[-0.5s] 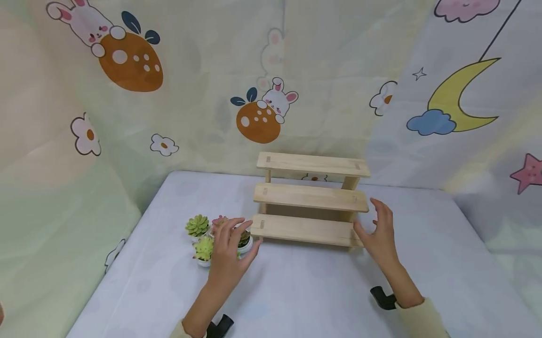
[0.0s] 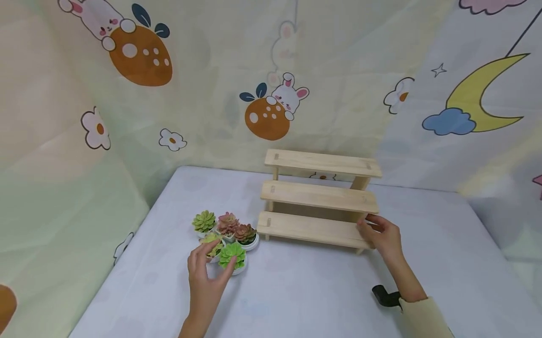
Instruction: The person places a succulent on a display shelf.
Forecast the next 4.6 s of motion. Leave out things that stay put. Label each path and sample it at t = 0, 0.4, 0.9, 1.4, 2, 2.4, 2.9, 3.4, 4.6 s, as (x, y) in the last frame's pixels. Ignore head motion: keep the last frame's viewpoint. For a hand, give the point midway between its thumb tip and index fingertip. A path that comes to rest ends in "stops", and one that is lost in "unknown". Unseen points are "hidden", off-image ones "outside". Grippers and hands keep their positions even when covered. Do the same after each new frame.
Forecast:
bright green succulent in round white pot: (232, 258) (232, 258) (232, 258) (232, 257) (233, 258) (233, 259) (238, 261) (248, 245) (271, 184)
left hand: (228, 252) (225, 263) (224, 264) (231, 264) (234, 264) (234, 264) (240, 265) (250, 250) (272, 188)

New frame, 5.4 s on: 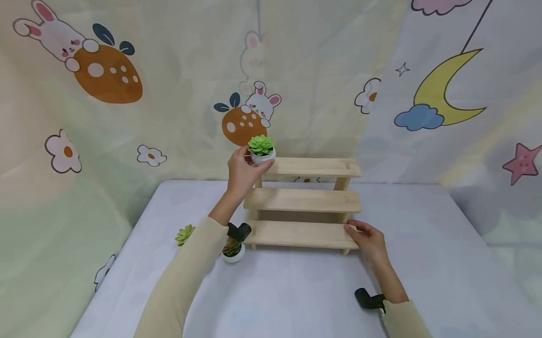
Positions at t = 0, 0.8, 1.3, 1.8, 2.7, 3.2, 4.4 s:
left hand: (266, 153) (273, 156) (270, 155) (261, 163) (209, 217) (189, 248) (199, 261)

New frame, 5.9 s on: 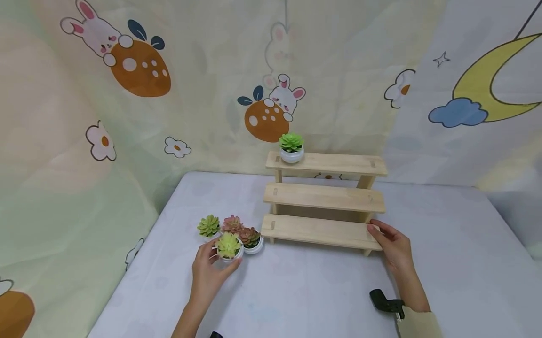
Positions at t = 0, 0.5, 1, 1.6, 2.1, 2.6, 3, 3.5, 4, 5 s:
yellow-green succulent in round white pot: (229, 247) (236, 242) (246, 226) (279, 207) (305, 188) (325, 168) (333, 154) (342, 150) stops
left hand: (231, 250) (239, 246) (249, 229) (281, 210) (308, 192) (329, 172) (336, 157) (345, 151) (343, 150) (330, 159)

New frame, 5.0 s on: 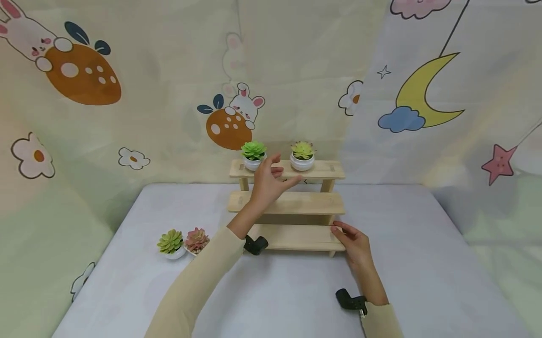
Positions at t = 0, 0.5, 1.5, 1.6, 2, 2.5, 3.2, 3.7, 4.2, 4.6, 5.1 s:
olive green succulent in round white pot: (172, 244) (172, 244) (172, 244) (172, 244) (172, 244) (171, 242) (160, 231) (174, 220) (206, 208) (225, 201) (245, 195)
left hand: (293, 165) (258, 191) (167, 227) (166, 233) (171, 245) (173, 246) (163, 234) (178, 223) (209, 211) (228, 204) (248, 199)

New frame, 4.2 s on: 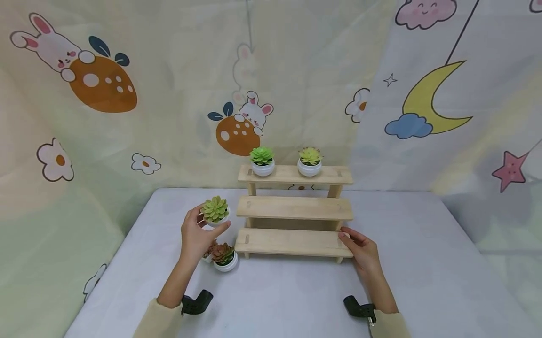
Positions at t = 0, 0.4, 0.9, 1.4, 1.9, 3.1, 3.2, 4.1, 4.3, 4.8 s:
olive green succulent in round white pot: (216, 211) (233, 205) (253, 200) (262, 196) stops
left hand: (218, 214) (236, 207) (256, 203) (265, 200) (264, 200) (220, 208) (211, 210) (200, 248) (204, 250) (204, 251)

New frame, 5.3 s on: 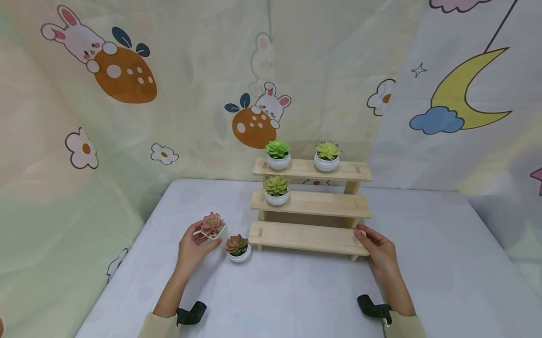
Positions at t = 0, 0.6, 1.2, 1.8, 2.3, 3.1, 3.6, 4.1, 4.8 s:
pink succulent in square white pot: (213, 226) (218, 215) (252, 211) (280, 208) (313, 195) (321, 195) stops
left hand: (213, 232) (218, 222) (252, 216) (282, 212) (315, 200) (322, 198) (321, 199) (312, 221) (233, 242)

